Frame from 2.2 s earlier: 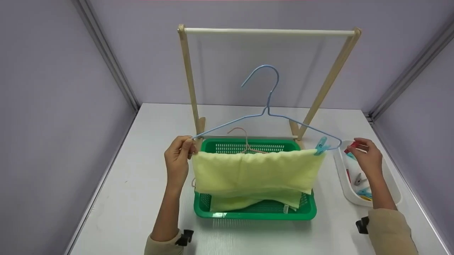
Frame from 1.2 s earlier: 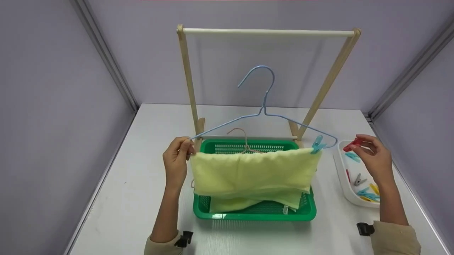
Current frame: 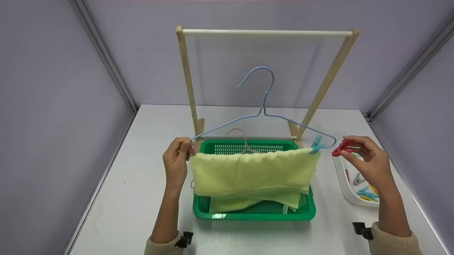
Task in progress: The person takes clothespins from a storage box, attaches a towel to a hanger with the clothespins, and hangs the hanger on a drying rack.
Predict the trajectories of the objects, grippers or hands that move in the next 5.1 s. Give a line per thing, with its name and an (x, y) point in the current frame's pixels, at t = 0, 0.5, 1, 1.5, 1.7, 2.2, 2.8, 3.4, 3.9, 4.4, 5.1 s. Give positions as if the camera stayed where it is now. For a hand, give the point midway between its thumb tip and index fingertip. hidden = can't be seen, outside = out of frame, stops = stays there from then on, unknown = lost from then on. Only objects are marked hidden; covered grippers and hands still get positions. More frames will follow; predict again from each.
red clothespin: (340, 149) (332, 153) (318, 154) (302, 158) (296, 160) (289, 162) (281, 161) (275, 159) (269, 158) (261, 157) (250, 158)
right hand: (343, 147) (334, 151) (320, 153) (304, 155) (299, 156) (291, 157) (283, 157) (276, 156) (269, 155) (262, 155) (251, 156)

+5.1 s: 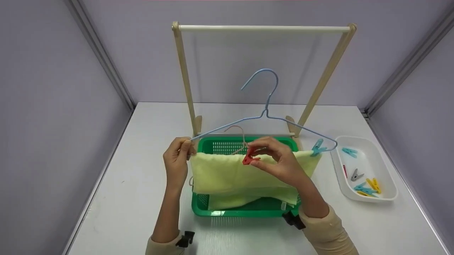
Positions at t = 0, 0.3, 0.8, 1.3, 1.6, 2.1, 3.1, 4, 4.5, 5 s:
yellow towel: (253, 174) (252, 175) (252, 176) (251, 179) (248, 181) (246, 182) (244, 181) (261, 173) stops
red clothespin: (249, 157) (241, 159) (235, 158) (226, 158) (221, 159) (214, 158) (206, 155) (199, 153) stops
right hand: (249, 155) (242, 157) (235, 156) (226, 156) (219, 157) (212, 155) (206, 150) (199, 151) stops

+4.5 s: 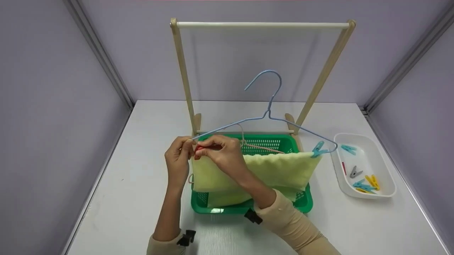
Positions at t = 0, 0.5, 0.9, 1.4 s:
yellow towel: (260, 171) (261, 171) (261, 172) (245, 181)

